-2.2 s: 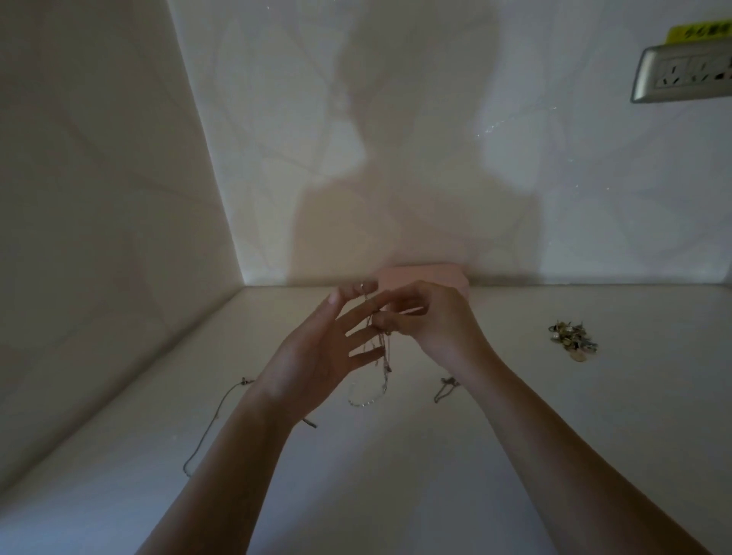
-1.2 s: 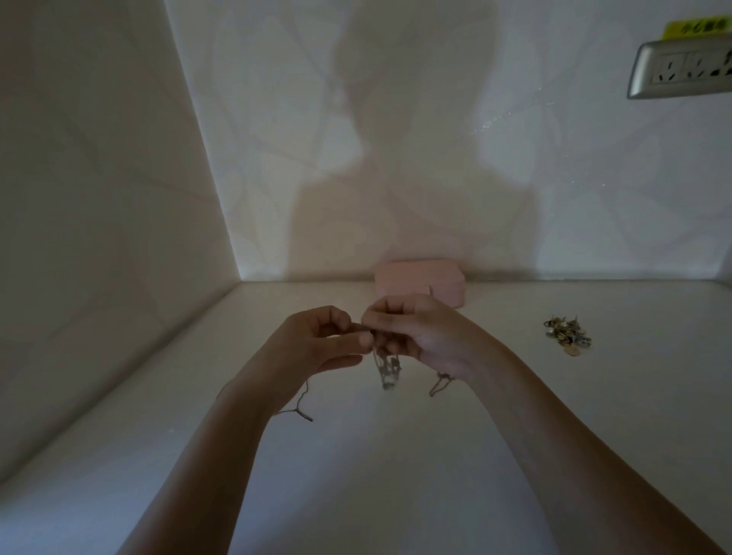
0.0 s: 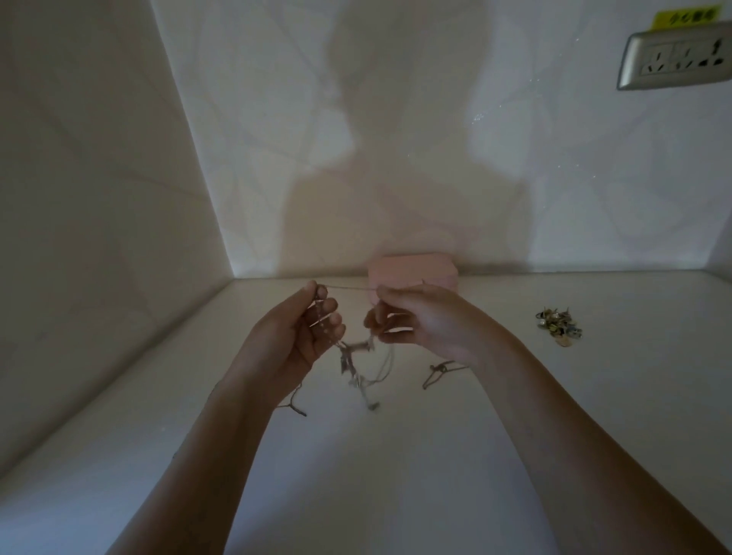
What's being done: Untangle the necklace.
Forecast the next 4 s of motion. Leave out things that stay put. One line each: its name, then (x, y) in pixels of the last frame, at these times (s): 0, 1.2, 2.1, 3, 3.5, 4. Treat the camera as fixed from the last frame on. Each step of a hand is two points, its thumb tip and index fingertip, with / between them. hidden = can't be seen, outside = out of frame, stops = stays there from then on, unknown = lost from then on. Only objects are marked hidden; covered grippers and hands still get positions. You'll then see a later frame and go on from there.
tangled metal chain necklace: (358, 355) (341, 387) (362, 338) (374, 345) (374, 329) (388, 319)
left hand: (319, 281)/(327, 295) (305, 283)/(321, 296) (325, 326)/(321, 316) (363, 325)/(364, 326) (346, 303)/(361, 314) (325, 291)/(332, 292)
right hand: (372, 291)/(377, 319) (321, 365)/(324, 364) (358, 331)/(358, 317) (362, 304)/(367, 324) (372, 294)/(364, 313) (372, 284)/(373, 297)

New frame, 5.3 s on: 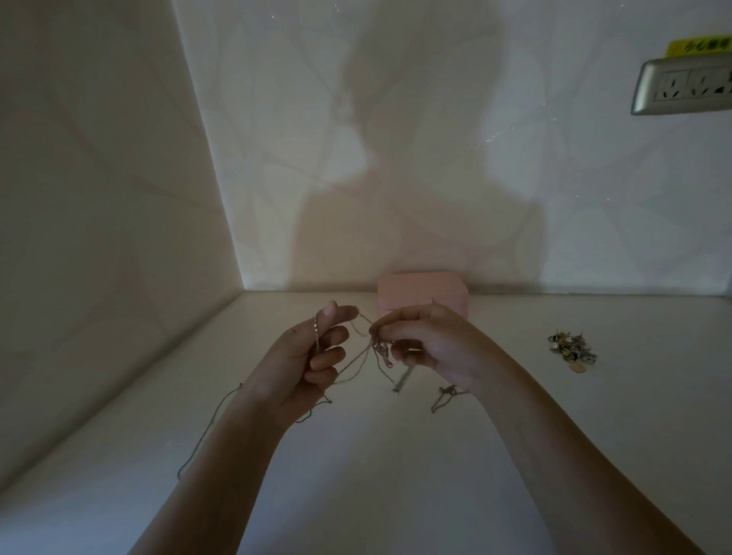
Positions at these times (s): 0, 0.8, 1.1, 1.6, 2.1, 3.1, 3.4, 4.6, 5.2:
tangled metal chain necklace: (375, 348) (383, 351) (385, 352) (382, 358) (386, 353) (342, 403) (358, 398) (414, 319) (513, 467)
left hand: (341, 309)/(358, 317) (367, 346)/(361, 351) (354, 378)/(365, 364) (378, 356)/(375, 361) (365, 362)/(377, 370) (352, 320)/(330, 351) (345, 314)/(326, 350) (311, 311)/(345, 318) (373, 418)/(388, 441)
right hand: (378, 334)/(370, 335) (390, 323)/(390, 328) (382, 328)/(381, 333) (379, 325)/(378, 333) (398, 323)/(397, 332) (344, 391)/(339, 377) (356, 366)/(348, 369) (437, 314)/(420, 318) (549, 470)/(547, 466)

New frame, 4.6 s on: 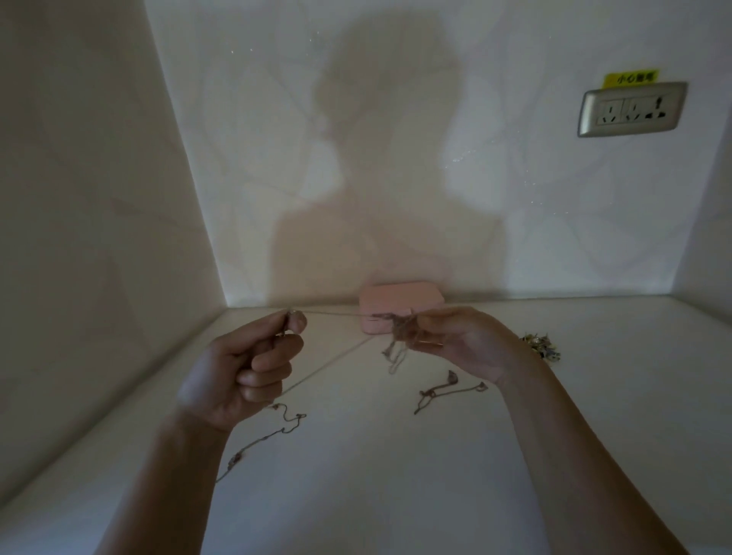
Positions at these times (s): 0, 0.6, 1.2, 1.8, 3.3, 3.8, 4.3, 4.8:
tangled metal chain necklace: (392, 326) (487, 458) (436, 446) (450, 496) (446, 454) (426, 459) (416, 484) (390, 514)
left hand: (297, 323)/(329, 328) (358, 421)/(374, 442) (253, 441)/(272, 457) (426, 476)/(429, 430) (458, 425)/(443, 464) (403, 389)/(407, 426) (406, 374)/(411, 397) (428, 399)/(424, 433)
right hand: (414, 321)/(398, 326) (520, 459)/(518, 455) (506, 383)/(477, 367) (454, 412)/(441, 434) (462, 461)/(464, 445) (445, 466)/(437, 467) (431, 464)/(414, 476) (409, 440)/(383, 433)

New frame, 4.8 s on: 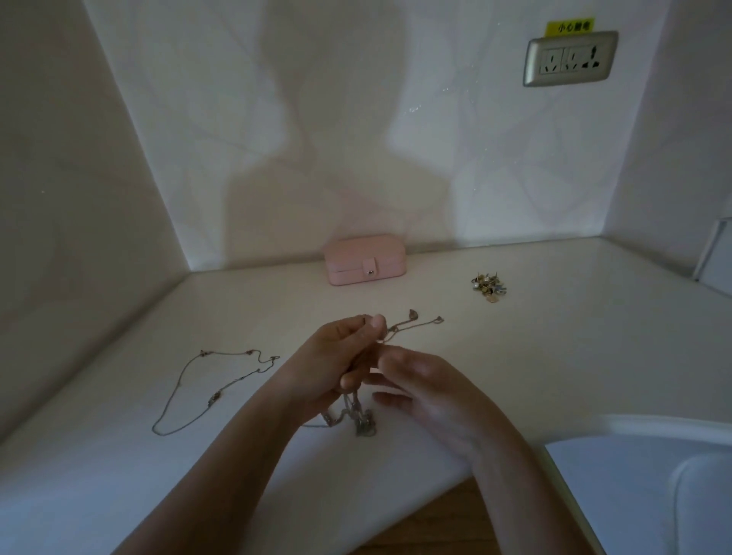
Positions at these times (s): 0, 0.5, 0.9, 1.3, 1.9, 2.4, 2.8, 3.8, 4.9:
tangled metal chain necklace: (357, 412) (361, 412) (365, 411) (428, 373) (405, 361) (406, 354) (412, 271) (374, 375) (376, 378)
left hand: (387, 317)/(384, 347) (389, 329)/(390, 355) (408, 374)/(398, 381) (399, 394)/(388, 379) (338, 381)/(320, 390) (401, 266)/(376, 307) (321, 264)/(319, 284) (290, 342)/(284, 332) (362, 367)/(356, 331)
right hand: (371, 350)/(349, 353) (437, 328)/(428, 316) (455, 335)/(451, 305) (516, 299)/(474, 254) (542, 242)/(442, 235) (369, 222)/(386, 212) (428, 212)/(434, 220) (335, 306)/(341, 314) (369, 368)/(362, 361)

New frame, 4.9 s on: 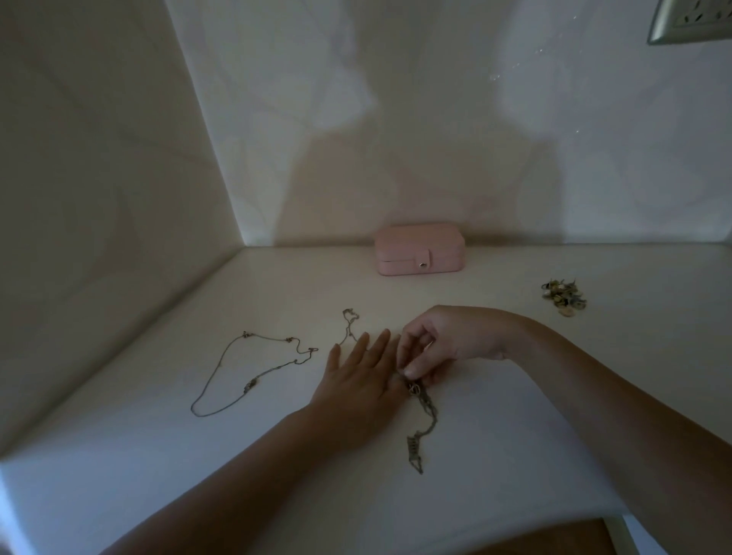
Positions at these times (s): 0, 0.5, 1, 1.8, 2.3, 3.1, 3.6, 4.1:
tangled metal chain necklace: (417, 391) (407, 382) (408, 366) (407, 366) (403, 354) (369, 350) (376, 342) (374, 347)
left hand: (403, 376)/(400, 334) (388, 369)/(394, 330) (388, 368)/(392, 329) (386, 369)/(390, 330) (400, 357)/(401, 345) (368, 317)/(381, 331) (353, 309)/(362, 315) (350, 304)/(361, 330)
right hand: (410, 380)/(404, 370) (404, 379)/(389, 372) (408, 354)/(401, 366) (416, 368)/(407, 371) (379, 343)/(405, 358) (382, 359)/(390, 347) (388, 352)/(372, 348) (360, 330)/(360, 350)

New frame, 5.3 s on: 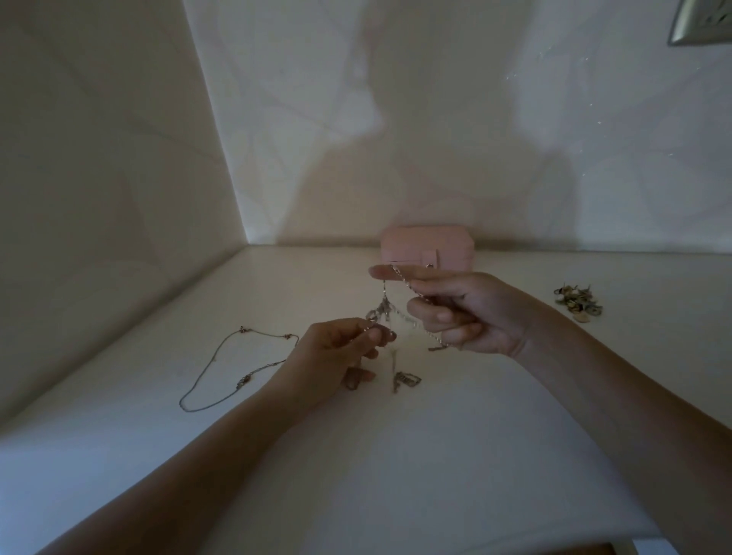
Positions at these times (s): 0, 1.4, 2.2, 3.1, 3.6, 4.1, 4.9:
tangled metal chain necklace: (384, 317) (379, 337) (379, 331) (372, 342) (386, 360) (375, 347) (390, 325)
left hand: (379, 329)/(393, 340) (374, 322)/(382, 325) (369, 307)/(365, 314) (364, 306)/(374, 331) (375, 310)/(380, 337) (378, 319)/(366, 348) (323, 322)/(335, 339)
right hand: (411, 287)/(373, 275) (386, 316)/(374, 308) (388, 304)/(392, 311) (370, 323)/(374, 320) (373, 323)/(381, 327) (428, 279)/(414, 279) (438, 313)/(431, 314)

